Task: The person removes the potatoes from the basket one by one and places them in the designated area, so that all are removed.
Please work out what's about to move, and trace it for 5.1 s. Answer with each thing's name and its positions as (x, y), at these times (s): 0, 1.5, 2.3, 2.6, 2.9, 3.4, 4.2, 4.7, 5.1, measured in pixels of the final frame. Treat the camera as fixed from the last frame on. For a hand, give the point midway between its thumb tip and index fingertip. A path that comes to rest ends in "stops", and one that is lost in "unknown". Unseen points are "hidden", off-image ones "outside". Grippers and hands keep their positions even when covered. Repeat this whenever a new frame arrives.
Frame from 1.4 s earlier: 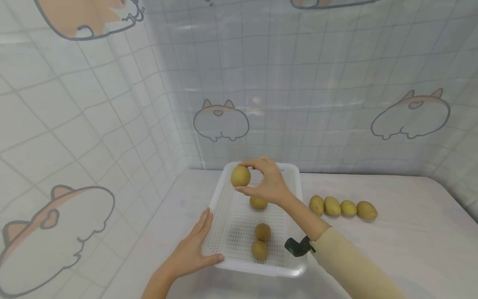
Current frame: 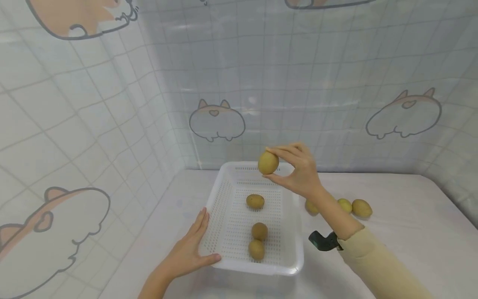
small round yellow potato: (268, 163) (317, 176) (330, 180) (330, 183) (328, 187) (318, 203) (319, 220) stops
right hand: (260, 163) (308, 175) (322, 179) (322, 183) (321, 188) (313, 207) (312, 224) (312, 223) (312, 219)

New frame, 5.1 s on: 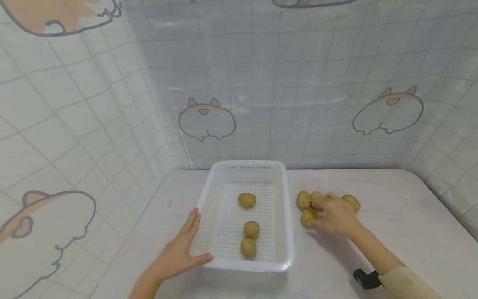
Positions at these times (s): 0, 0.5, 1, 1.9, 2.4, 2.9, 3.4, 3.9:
right hand: (304, 216) (301, 206) (294, 197) (268, 190) (252, 189) (231, 187) (221, 184) (221, 181)

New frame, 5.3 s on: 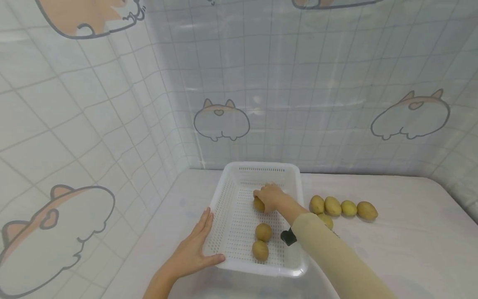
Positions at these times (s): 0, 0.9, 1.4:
oval yellow-brown potato: (259, 203) (249, 189) (250, 181)
right hand: (253, 207) (241, 193) (240, 183)

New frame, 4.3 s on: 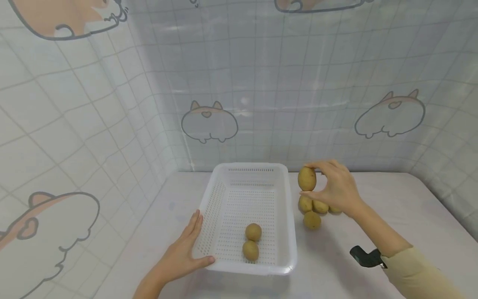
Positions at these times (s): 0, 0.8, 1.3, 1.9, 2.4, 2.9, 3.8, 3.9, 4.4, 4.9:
oval yellow-brown potato: (307, 179) (327, 184) (337, 188) (340, 194) (336, 206) (332, 218) (331, 222) stops
right hand: (299, 181) (319, 186) (330, 191) (334, 198) (329, 210) (326, 219) (324, 224) (325, 225) (321, 211) (308, 206)

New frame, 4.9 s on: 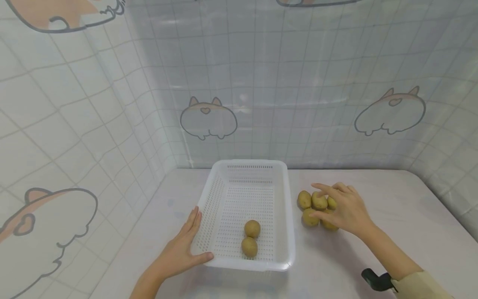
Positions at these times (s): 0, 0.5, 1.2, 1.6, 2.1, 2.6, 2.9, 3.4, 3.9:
right hand: (307, 203) (294, 198) (269, 195) (259, 197) (244, 199) (227, 202) (219, 203) (214, 206) (220, 211)

